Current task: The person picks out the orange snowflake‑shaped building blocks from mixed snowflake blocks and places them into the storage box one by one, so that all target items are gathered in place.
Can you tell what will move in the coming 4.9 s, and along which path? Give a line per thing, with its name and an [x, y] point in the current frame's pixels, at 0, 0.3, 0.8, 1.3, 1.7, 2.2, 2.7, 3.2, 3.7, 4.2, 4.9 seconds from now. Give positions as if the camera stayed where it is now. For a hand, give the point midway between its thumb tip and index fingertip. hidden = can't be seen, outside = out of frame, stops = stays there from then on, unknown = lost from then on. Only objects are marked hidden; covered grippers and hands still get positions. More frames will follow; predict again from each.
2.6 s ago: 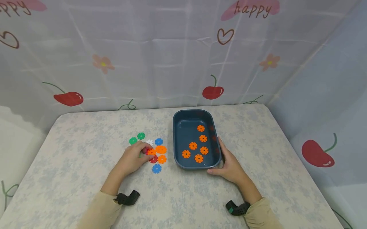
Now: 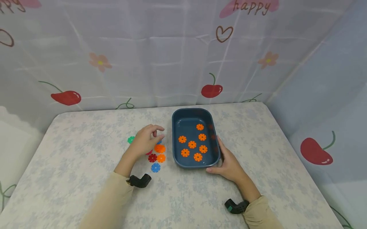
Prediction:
orange snowflake block: [162, 149] [162, 149] [162, 148] [164, 140] [187, 131] [195, 135] [194, 137] stops
left hand: [166, 134] [161, 146] [163, 149] [166, 141] [188, 133] [197, 135] [195, 139] [197, 134] [173, 141] [167, 162] [168, 163]

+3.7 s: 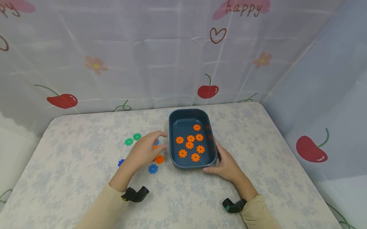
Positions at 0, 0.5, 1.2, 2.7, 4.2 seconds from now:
orange snowflake block: [159, 159] [159, 159] [161, 162] [157, 160] [192, 128]
left hand: [170, 142] [165, 163] [165, 164] [161, 161] [195, 129]

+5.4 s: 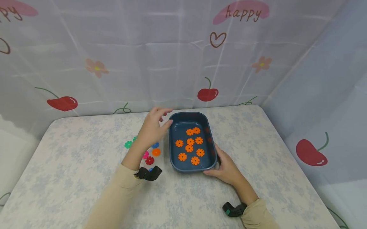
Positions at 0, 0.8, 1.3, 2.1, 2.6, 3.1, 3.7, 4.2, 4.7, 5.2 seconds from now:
orange snowflake block: [156, 152] [156, 152] [156, 152] [157, 154] [158, 154] [157, 152] [154, 147] [166, 130] [181, 128] [183, 133]
left hand: [174, 117] [158, 152] [159, 152] [159, 154] [160, 154] [159, 153] [157, 147] [170, 131] [184, 129] [185, 134]

